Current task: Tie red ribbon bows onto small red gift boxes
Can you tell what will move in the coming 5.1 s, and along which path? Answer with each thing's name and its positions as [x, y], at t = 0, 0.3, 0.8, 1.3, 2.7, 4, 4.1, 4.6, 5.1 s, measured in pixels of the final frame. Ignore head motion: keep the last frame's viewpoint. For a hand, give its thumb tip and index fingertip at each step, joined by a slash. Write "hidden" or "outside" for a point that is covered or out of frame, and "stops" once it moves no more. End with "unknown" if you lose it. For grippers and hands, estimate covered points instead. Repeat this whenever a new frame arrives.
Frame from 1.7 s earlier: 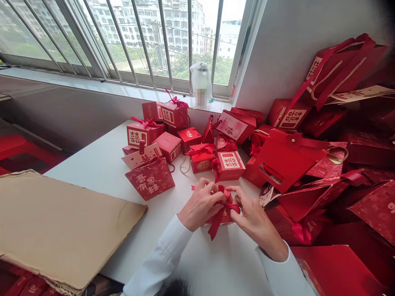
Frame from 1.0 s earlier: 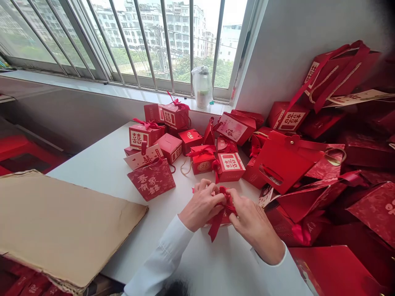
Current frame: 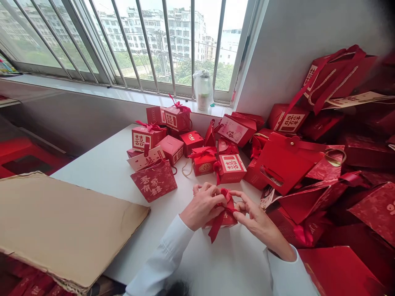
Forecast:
left hand: [222, 205]/[224, 208] [223, 202]/[225, 207] [222, 200]/[227, 206] [221, 201]/[225, 206] [219, 197]/[224, 201] [219, 198]/[223, 201] [220, 198]/[222, 201] [219, 192]/[218, 191] [223, 184]/[218, 192]
right hand: [234, 210]/[226, 195] [235, 203]/[230, 192] [232, 193]/[223, 194] [234, 195]/[219, 193] [235, 199]/[222, 185] [233, 198]/[220, 186] [234, 198]/[221, 186] [240, 198]/[223, 189] [232, 209]/[234, 199]

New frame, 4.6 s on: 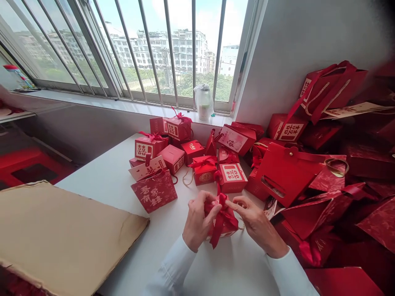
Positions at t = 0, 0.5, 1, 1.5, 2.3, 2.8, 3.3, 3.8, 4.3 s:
left hand: [219, 204]/[218, 203] [223, 195]/[218, 204] [225, 198]/[222, 205] [228, 199]/[223, 208] [225, 195]/[225, 203] [226, 196]/[228, 201] [223, 199]/[225, 203] [222, 209]/[221, 207] [224, 210]/[225, 213]
right hand: [241, 210]/[223, 201] [233, 222]/[235, 211] [230, 222]/[234, 222] [229, 221]/[230, 227] [230, 219]/[237, 233] [231, 220]/[238, 232] [231, 221]/[235, 232] [234, 218]/[238, 232] [237, 217]/[240, 230]

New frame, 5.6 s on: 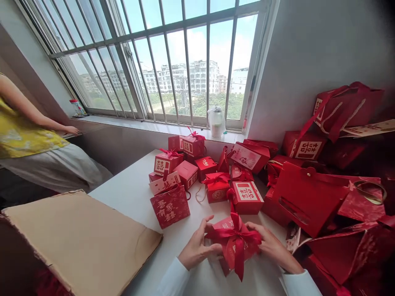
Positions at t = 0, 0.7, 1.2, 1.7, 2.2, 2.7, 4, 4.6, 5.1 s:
red gift box with ribbon bow and cord handles: [233, 244] [230, 265] outside [200, 290] [202, 268] [189, 268] outside hidden hidden
left hand: [222, 247]/[214, 217] [194, 267]/[192, 240] outside/[224, 239] [180, 264]/[176, 248] [178, 295]/[175, 262] [186, 253]/[170, 231] outside unknown
right hand: [243, 238]/[239, 234] [259, 226]/[253, 206] [224, 285]/[214, 229] [218, 236]/[212, 217] [228, 237]/[219, 230] [207, 270]/[205, 248] unknown

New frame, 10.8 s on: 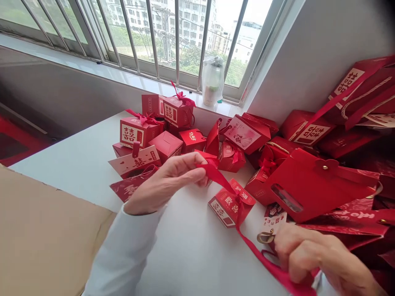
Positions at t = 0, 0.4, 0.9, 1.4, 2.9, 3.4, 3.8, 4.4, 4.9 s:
red gift box with white double-happiness label and ribbon: [231, 205] [234, 206] [223, 200] [217, 198] [221, 202] stops
left hand: [207, 171]/[206, 176] [242, 193]/[244, 188] [222, 196]/[214, 202] [200, 192]/[198, 196] [218, 190]/[219, 193] [224, 190]/[221, 195] [223, 185]/[222, 189] [223, 183]/[222, 188] [224, 182]/[224, 186]
right hand: outside/[287, 291] [236, 212]/[247, 195] [251, 196]/[243, 186] [231, 188]/[228, 187] [232, 192]/[232, 199] [233, 191]/[229, 196] [234, 189]/[230, 189] stops

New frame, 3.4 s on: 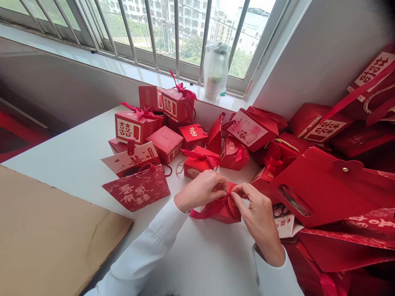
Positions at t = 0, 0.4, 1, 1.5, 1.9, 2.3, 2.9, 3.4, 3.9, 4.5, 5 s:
left hand: [226, 191]/[223, 196] [225, 185]/[224, 190] [225, 184]/[224, 189] [226, 183]/[227, 187] [233, 190]/[234, 190] [237, 185]/[237, 182] [232, 184]/[232, 184] [219, 193]/[221, 197] [212, 191]/[221, 193] [228, 204]/[220, 198] [217, 193]/[221, 196]

